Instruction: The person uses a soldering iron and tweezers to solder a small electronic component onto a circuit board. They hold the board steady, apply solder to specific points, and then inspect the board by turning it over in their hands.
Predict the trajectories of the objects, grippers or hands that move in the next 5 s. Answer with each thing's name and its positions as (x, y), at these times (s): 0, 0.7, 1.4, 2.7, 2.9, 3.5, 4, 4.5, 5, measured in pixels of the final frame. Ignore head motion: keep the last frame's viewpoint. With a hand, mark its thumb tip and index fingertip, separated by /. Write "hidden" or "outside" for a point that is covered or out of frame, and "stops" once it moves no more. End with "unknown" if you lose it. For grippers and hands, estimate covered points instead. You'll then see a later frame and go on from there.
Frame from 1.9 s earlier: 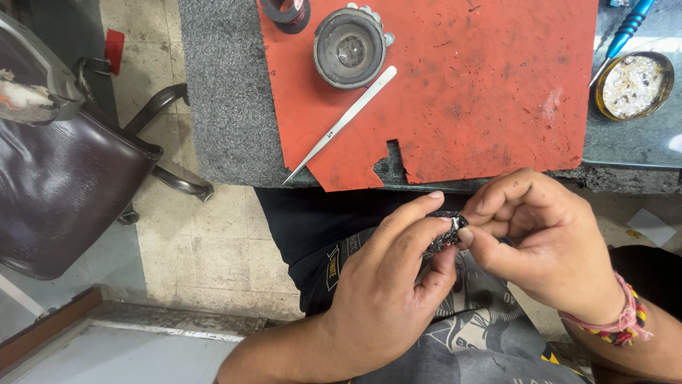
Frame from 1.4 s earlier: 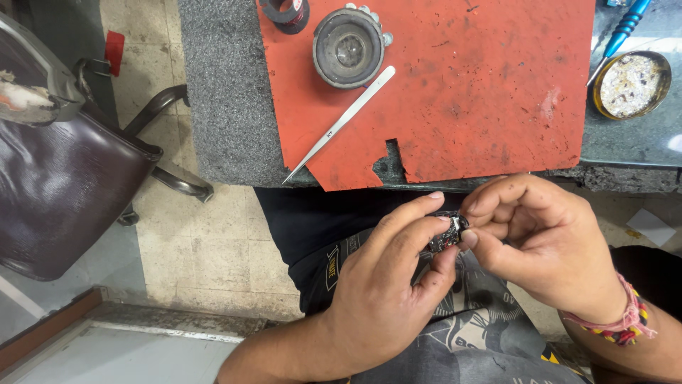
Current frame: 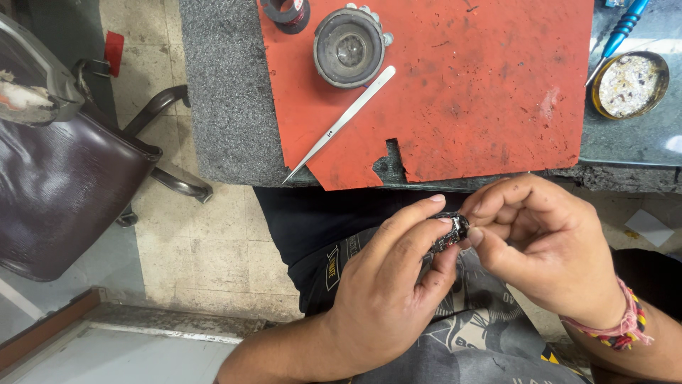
left hand: (455, 251)/(444, 220) (454, 252)/(446, 221) (465, 274)/(439, 208) (454, 261)/(440, 209) (455, 268)/(445, 219) (447, 264)/(447, 230) (447, 264)/(444, 231) (439, 261)/(436, 224) (430, 260)/(429, 224)
right hand: (478, 239)/(481, 214) (471, 241)/(482, 213) (484, 233)/(497, 210) (482, 245)/(490, 215) (483, 244)/(490, 221) (460, 259)/(473, 211) (461, 255)/(475, 216) (466, 257)/(479, 217) (468, 258)/(483, 220)

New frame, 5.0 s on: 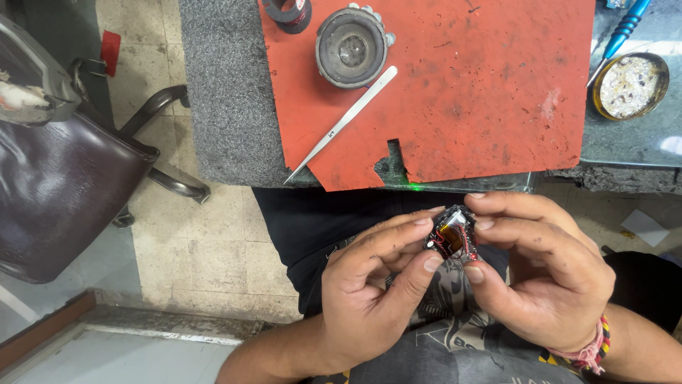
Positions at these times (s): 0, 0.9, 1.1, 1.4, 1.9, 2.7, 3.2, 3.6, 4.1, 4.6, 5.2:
left hand: (431, 261)/(430, 225) (434, 264)/(431, 229) (431, 263)/(426, 230) (425, 254)/(421, 226) (426, 253)/(422, 222) (426, 255)/(422, 227) (411, 234)/(427, 218) (417, 242)/(423, 231) (414, 243)/(421, 228) (417, 246)/(419, 226) (417, 252)/(417, 227)
right hand: (468, 258)/(484, 221) (452, 254)/(477, 229) (450, 256)/(475, 229) (458, 258)/(477, 233) (444, 270)/(443, 212) (443, 258)/(469, 204) (451, 256)/(469, 218) (458, 267)/(471, 226) (463, 260)/(468, 226) (461, 257)/(467, 226) (457, 257)/(470, 228)

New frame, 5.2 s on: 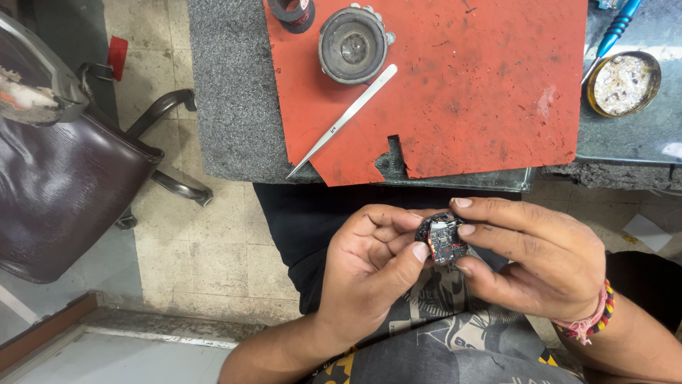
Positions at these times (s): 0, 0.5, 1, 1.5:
right hand: (457, 254)/(469, 224) (449, 254)/(462, 230) (448, 246)/(463, 224) (452, 240)/(464, 217)

